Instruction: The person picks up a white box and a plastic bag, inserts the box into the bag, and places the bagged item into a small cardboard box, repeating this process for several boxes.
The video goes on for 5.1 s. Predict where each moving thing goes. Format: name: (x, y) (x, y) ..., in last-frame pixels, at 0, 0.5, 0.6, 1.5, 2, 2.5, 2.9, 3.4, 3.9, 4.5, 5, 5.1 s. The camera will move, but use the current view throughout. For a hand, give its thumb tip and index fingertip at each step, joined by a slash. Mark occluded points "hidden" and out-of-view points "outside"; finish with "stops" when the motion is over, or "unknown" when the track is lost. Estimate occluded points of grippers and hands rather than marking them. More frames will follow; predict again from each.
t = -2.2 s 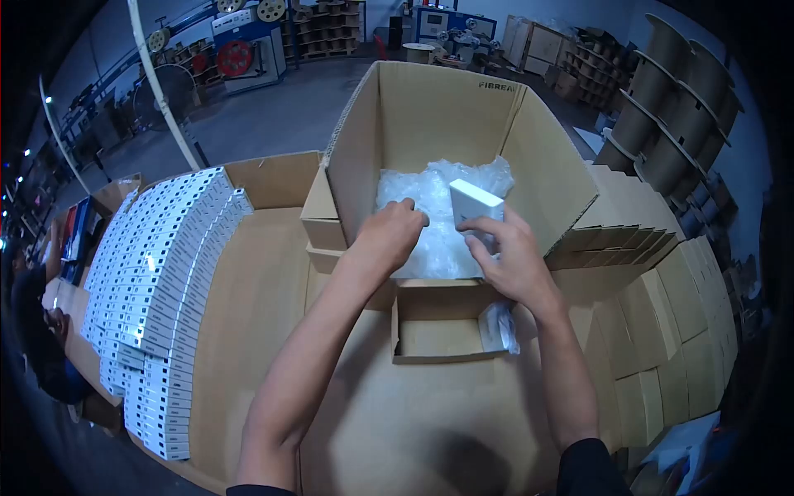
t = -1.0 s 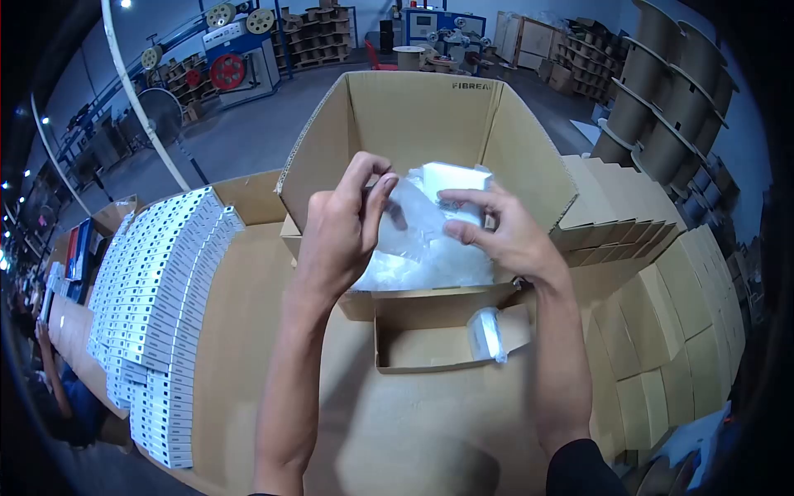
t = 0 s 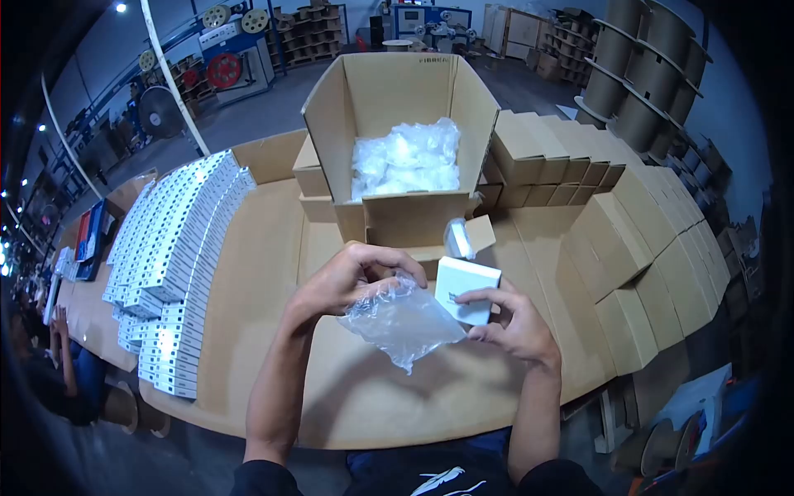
white square box with logo: (466, 290) (466, 308) (458, 312) (487, 303) (414, 310) (394, 305) (409, 305) (412, 315) (413, 324) (414, 331) (418, 326) (421, 324)
clear plastic bag: (401, 324) (428, 305) (424, 314) (416, 342) (414, 359) (412, 355) (409, 354) (414, 358) (413, 343) (414, 331) (419, 322) (420, 321)
left hand: (407, 286)/(417, 277) (403, 304)/(407, 305) (410, 310)/(415, 317) (419, 350)/(407, 333) (419, 358)/(406, 341) (419, 353)/(403, 326) (416, 355)/(401, 328) (384, 337)/(396, 327) (373, 333)/(387, 323) (387, 329)/(389, 309) (394, 315)/(405, 319) (392, 315)/(403, 318)
right hand: (459, 328)/(459, 307) (453, 320)/(445, 326) (453, 323)/(441, 330) (501, 314)/(508, 286) (446, 317)/(430, 313) (428, 307)/(404, 301) (438, 300)/(417, 296) (438, 319)/(425, 295) (444, 326)/(443, 322) (423, 341)/(427, 316) (457, 319)/(456, 314) (438, 338)/(436, 326)

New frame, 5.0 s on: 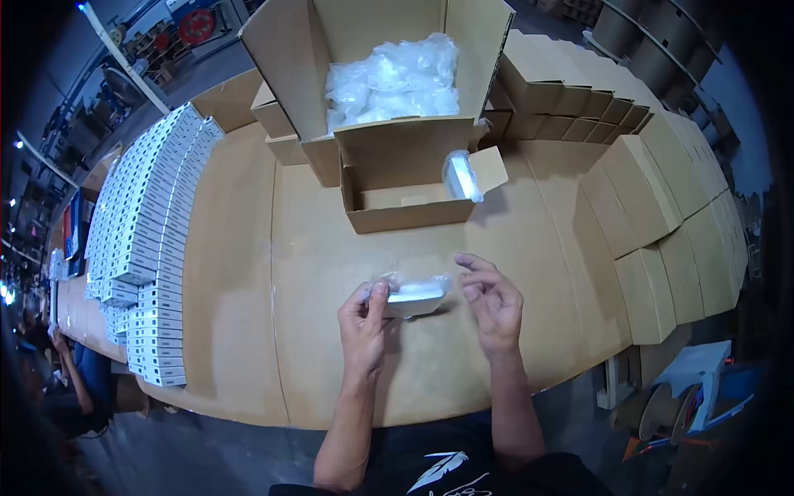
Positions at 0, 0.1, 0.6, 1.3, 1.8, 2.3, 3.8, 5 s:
white square box with logo: (412, 299) (415, 297) (418, 299) (418, 289) (452, 159) (449, 176) stops
clear plastic bag: (412, 294) (413, 292) (414, 296) (415, 290) (450, 156) (449, 174) (453, 179) (453, 179)
white square box with logo: hidden hidden hidden hidden hidden hidden (124, 279) (174, 321)
left hand: (380, 282)/(395, 284) (379, 282)/(393, 282) (375, 273)/(380, 259) (415, 300)/(412, 283) (376, 248)/(356, 203) (379, 248)/(357, 201) (141, 301)/(118, 282) (189, 352)/(173, 338)
right hand: (463, 287)/(461, 279) (438, 310)/(436, 296) (435, 311)/(433, 288) (445, 302)/(438, 288) (464, 182)/(470, 170) (454, 188)/(458, 184) (148, 266)/(122, 263) (179, 288)/(168, 251)

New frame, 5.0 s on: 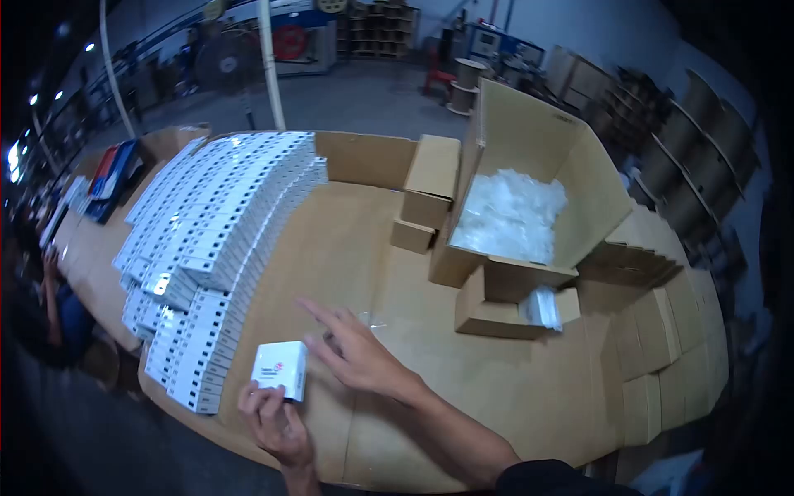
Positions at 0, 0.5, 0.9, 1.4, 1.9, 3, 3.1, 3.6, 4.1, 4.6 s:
white square box with logo: (279, 370) (564, 271) (574, 216) (565, 211) (557, 222) (520, 385) (514, 401) (531, 413) (534, 412) (522, 424)
clear plastic bag: hidden hidden (530, 228) (540, 201) (527, 210) (505, 394) (502, 402) (503, 421) (514, 432) (497, 431)
left hand: (284, 404)/(280, 389) (526, 269)/(535, 249) (526, 230)/(524, 226) (531, 174)/(517, 184) (518, 169)/(505, 171) (499, 361)/(496, 347) (493, 399)/(498, 372) (492, 416)/(486, 416) (511, 424)/(517, 418) (490, 386)/(486, 376)
right hand: (313, 345)/(305, 301) (569, 287)/(557, 278) (564, 223)/(563, 208) (558, 198)/(552, 212) (554, 209)/(550, 219) (543, 367)/(521, 372) (538, 382)/(518, 386) (520, 432)/(520, 419) (519, 431)/(523, 424) (515, 440)/(514, 438)

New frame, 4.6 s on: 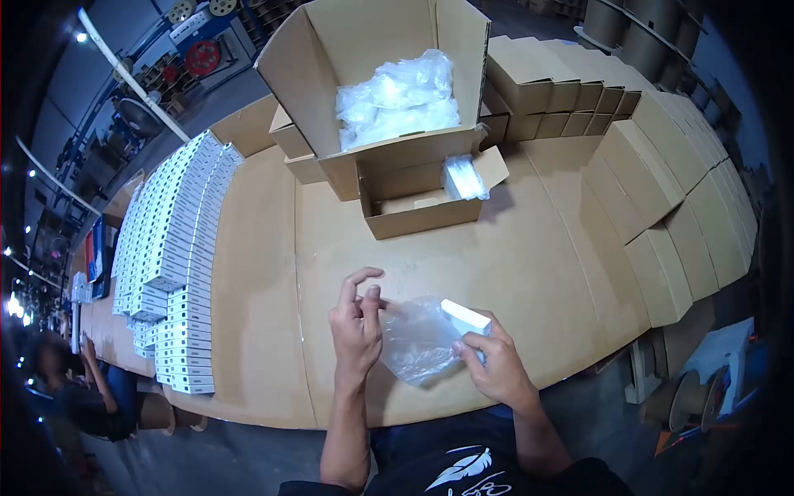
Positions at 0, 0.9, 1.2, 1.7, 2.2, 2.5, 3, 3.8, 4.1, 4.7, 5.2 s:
white square box with logo: (462, 325) (515, 272) (472, 294) (424, 306) (428, 280) (431, 288) (425, 311) (427, 324) (441, 329) (441, 324) (437, 330)
clear plastic bag: (419, 340) (427, 332) (424, 337) (429, 340) (429, 335) (427, 340) (429, 343) (426, 320) (439, 326) (440, 319) (434, 329)
left hand: (378, 285)/(377, 275) (441, 348)/(424, 328) (443, 350)/(428, 328) (445, 349)/(420, 310) (394, 322)/(410, 335) (390, 321)/(411, 317) (383, 319)/(404, 304) (385, 315)/(404, 297) (412, 330)/(416, 302) (410, 310)/(424, 311) (396, 309)/(407, 318)
right hand: (456, 348)/(458, 345) (525, 289)/(542, 276) (480, 307)/(478, 303) (466, 309)/(432, 301) (473, 293)/(439, 265) (446, 318)/(438, 270) (446, 308)/(447, 253) (458, 319)/(458, 313) (469, 304)/(475, 303) (464, 331)/(462, 322) (450, 338)/(444, 319)

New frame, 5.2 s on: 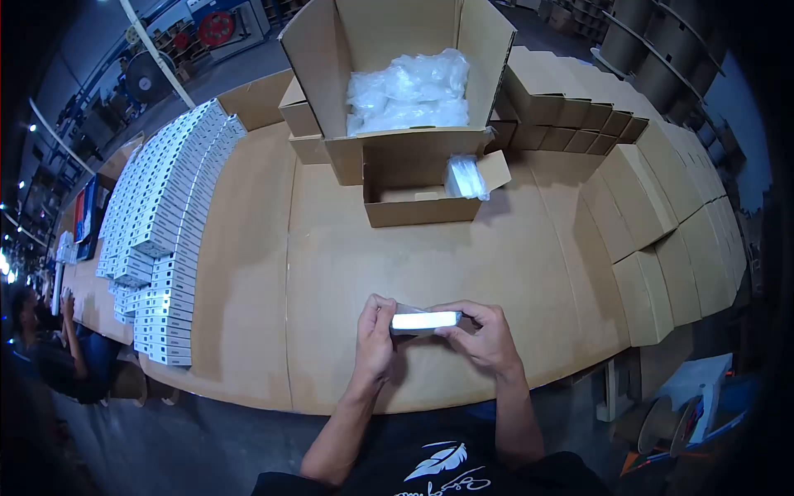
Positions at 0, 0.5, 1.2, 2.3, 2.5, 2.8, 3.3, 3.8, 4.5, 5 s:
white square box with logo: (426, 322) (430, 317) (458, 160) (449, 180) stops
clear plastic bag: (422, 321) (428, 320) (458, 159) (449, 180) stops
white square box with logo: hidden hidden hidden (151, 246) (151, 246) (151, 246) (151, 246) (166, 265) (406, 113) (442, 101)
left hand: (387, 297)/(397, 307) (421, 324)/(422, 310) (383, 240)/(369, 198) (388, 247)/(370, 203) (342, 266)/(310, 224) (192, 286)/(162, 271) (155, 262)/(132, 242) (159, 288)/(148, 277) (338, 133)/(331, 130) (389, 119)/(382, 114)
right hand: (438, 331)/(434, 312) (448, 324)/(448, 300) (465, 176)/(474, 168) (446, 209)/(458, 182) (444, 207)/(465, 173) (265, 239)/(252, 197) (172, 233)/(146, 223) (172, 227)/(145, 212) (405, 131)/(383, 127) (422, 118)/(434, 111)

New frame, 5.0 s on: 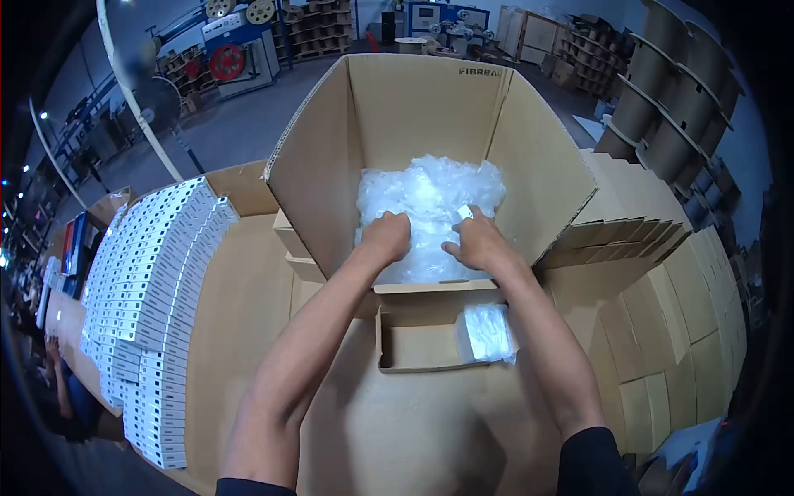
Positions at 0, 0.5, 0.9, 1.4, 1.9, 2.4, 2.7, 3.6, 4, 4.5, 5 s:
white square box with logo: (468, 219) (482, 189) (455, 420) (454, 467) (460, 462) (458, 480) (475, 462) (518, 456) (444, 486) (428, 480) (441, 458)
clear plastic bag: (428, 236) (435, 238) (423, 465) outside outside outside (428, 472) (429, 488) stops
left hand: (406, 240)/(398, 231) (377, 177)/(360, 187) (416, 478)/(445, 484) (381, 482)/(380, 481) outside (385, 472)/(378, 462) (423, 491)/(416, 472) outside/(417, 481) outside/(417, 477) stops
right hand: (447, 249)/(459, 236) (494, 202)/(482, 230) (466, 443)/(451, 454) outside/(438, 493) (442, 495)/(451, 487) outside (457, 485)/(459, 479) (519, 480)/(566, 453) outside outside/(442, 490) (470, 489)/(495, 472)

